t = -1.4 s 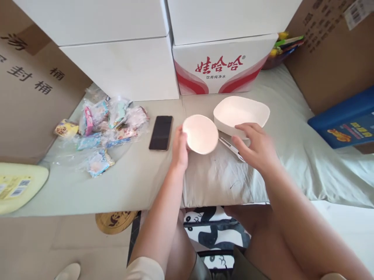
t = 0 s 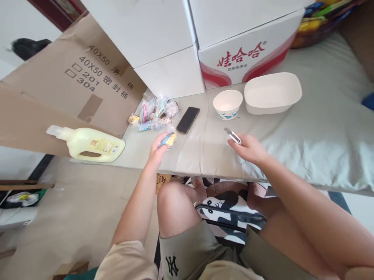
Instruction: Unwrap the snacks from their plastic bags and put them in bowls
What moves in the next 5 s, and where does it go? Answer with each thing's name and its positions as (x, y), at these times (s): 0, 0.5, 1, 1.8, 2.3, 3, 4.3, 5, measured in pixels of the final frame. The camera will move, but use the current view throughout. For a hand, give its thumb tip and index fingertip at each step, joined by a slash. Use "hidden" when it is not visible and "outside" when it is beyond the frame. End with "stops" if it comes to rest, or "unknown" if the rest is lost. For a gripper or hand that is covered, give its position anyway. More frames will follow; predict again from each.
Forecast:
white utility knife: (234, 136) (223, 148) (218, 144) (243, 132) (230, 134) (227, 132) (256, 123) (256, 123)
yellow and blue snack packets: (168, 140) (217, 144) (219, 133) (227, 131) (222, 134) (219, 132) (221, 139) (226, 137)
clear plastic wrap: (168, 138) (217, 143) (220, 128) (228, 131) (225, 134) (222, 132) (215, 136) (224, 136)
left hand: (170, 145)/(171, 134) (215, 150)/(216, 131) (212, 124)/(218, 124) (221, 135)/(219, 124) (224, 142)/(216, 122) (219, 138)/(214, 120) (199, 124)/(201, 128) (205, 138)/(206, 141)
right hand: (229, 143)/(234, 147) (221, 153)/(220, 147) (227, 142)/(218, 133) (229, 137)/(234, 132) (236, 137)/(231, 135) (234, 138)/(232, 136) (237, 143)/(234, 139) (254, 141)/(252, 142)

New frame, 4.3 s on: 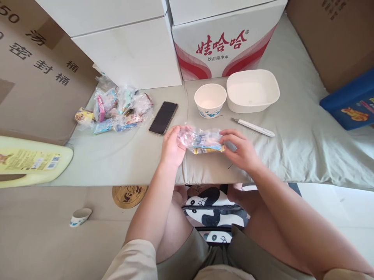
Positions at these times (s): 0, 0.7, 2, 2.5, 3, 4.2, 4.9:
yellow and blue snack packets: (207, 143) (214, 142) (256, 96) (250, 98) stops
clear plastic wrap: (200, 140) (211, 141) (211, 158) (209, 156) (202, 141) (211, 167) (215, 157)
left hand: (180, 126)/(183, 131) (189, 145)/(191, 148) (186, 130)/(182, 136) (190, 142)/(180, 135) (180, 139)/(170, 125) (170, 116)/(188, 123) (206, 143)/(205, 136)
right hand: (225, 147)/(221, 142) (245, 146)/(242, 148) (263, 97)/(255, 104) (228, 137)/(229, 130) (232, 137)/(236, 120) (211, 147)/(214, 151) (218, 141)/(222, 140)

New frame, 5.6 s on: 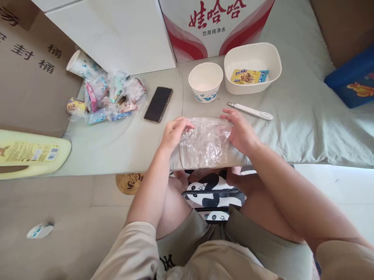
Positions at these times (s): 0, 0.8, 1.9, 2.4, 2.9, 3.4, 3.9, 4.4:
white utility knife: (251, 111) (251, 111) (251, 111) (251, 111) (248, 110) (245, 109) (242, 108) (217, 124)
clear plastic wrap: (205, 142) (206, 139) (221, 123) hidden hidden hidden hidden hidden
brown snack packet: (135, 89) (135, 89) (135, 89) (135, 89) (135, 95) (198, 105) (193, 115) (185, 113)
clear plastic wrap: (136, 89) (136, 89) (136, 89) (136, 89) (136, 94) (203, 104) (197, 116) (188, 113)
left hand: (189, 120)/(191, 129) (185, 128)/(186, 128) (195, 118)/(196, 116) (182, 121)/(183, 124) (180, 127)/(174, 133) (163, 116)/(165, 121) (197, 120)/(186, 104) (190, 116)/(180, 108)
right hand: (224, 118)/(222, 113) (227, 122)/(223, 128) (222, 123)/(233, 125) unknown

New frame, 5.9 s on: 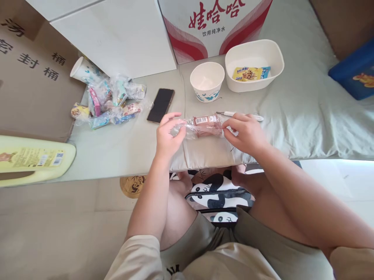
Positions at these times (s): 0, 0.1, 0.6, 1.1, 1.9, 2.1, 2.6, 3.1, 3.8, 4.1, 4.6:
brown snack packet: (206, 125) (207, 124) (206, 125) (218, 127) (240, 49) stops
clear plastic wrap: (200, 128) (200, 127) (200, 143) (191, 137) (190, 133) (187, 132) (193, 139) (208, 143) (212, 158) (212, 150) (205, 135)
left hand: (184, 127)/(186, 125) (180, 132)/(183, 132) (189, 133)/(182, 129) (177, 116)/(174, 122) (176, 125)/(175, 116) (165, 118)/(168, 110) (176, 132)/(166, 114) (164, 118)/(166, 125) (196, 120)/(192, 128) (172, 101)/(194, 109) (198, 122)/(196, 119)
right hand: (225, 129)/(221, 128) (225, 134)/(219, 131) (217, 135)/(209, 124) (210, 132)/(211, 124) (215, 126)/(229, 98) (213, 130)/(218, 105) (221, 127)/(219, 127) (237, 122)/(234, 122) (221, 143)/(213, 140) (207, 142)/(213, 147) (219, 122)/(213, 114)

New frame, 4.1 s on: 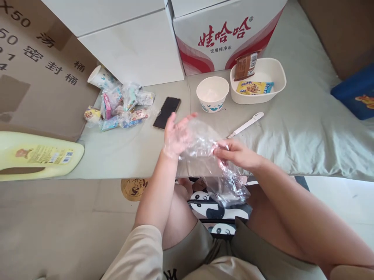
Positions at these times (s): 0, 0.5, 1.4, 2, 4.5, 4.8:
clear plastic wrap: (213, 159) (208, 144) (213, 138) (216, 131) hidden hidden
left hand: (179, 111)/(199, 119) (201, 131)/(200, 128) (206, 133)/(205, 129) (197, 132)/(195, 127) (189, 134)/(189, 125) (188, 121)/(195, 120)
right hand: (209, 152)/(215, 157) (222, 133)/(216, 125) (220, 136)/(219, 136) (218, 138)/(227, 123) (186, 144)/(189, 128) (203, 143)/(207, 124)

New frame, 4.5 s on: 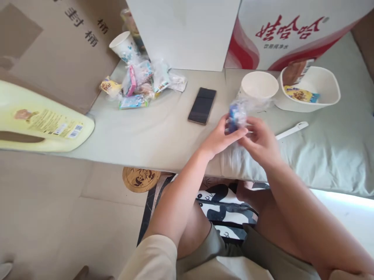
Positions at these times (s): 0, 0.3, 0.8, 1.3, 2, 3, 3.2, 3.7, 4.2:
white utility knife: (291, 131) (291, 131) (291, 131) (291, 131) (291, 131) (283, 133) (289, 125) (276, 135) (312, 127)
blue and pink snack packets: (236, 117) (236, 117) (259, 120) (242, 126) (260, 140) (246, 124) (244, 124) (238, 113) (256, 139)
clear plastic wrap: (241, 112) (238, 119) (264, 116) (243, 117) (268, 131) (249, 123) (247, 123) (241, 112) (255, 132)
left hand: (245, 128)/(238, 119) (245, 113)/(245, 114) (271, 127)/(263, 123) (247, 118)/(245, 117) (272, 135)/(262, 129) (253, 131)/(237, 117) (254, 134)/(236, 111) (250, 119)/(233, 106) (245, 121)/(236, 121)
right hand: (238, 138)/(241, 122) (257, 140)/(265, 121) (269, 136)/(267, 130) (259, 144)/(261, 125) (263, 134)/(273, 125) (293, 134)/(284, 121) (298, 133)/(289, 132) (280, 139)/(276, 146) (271, 146)/(267, 137)

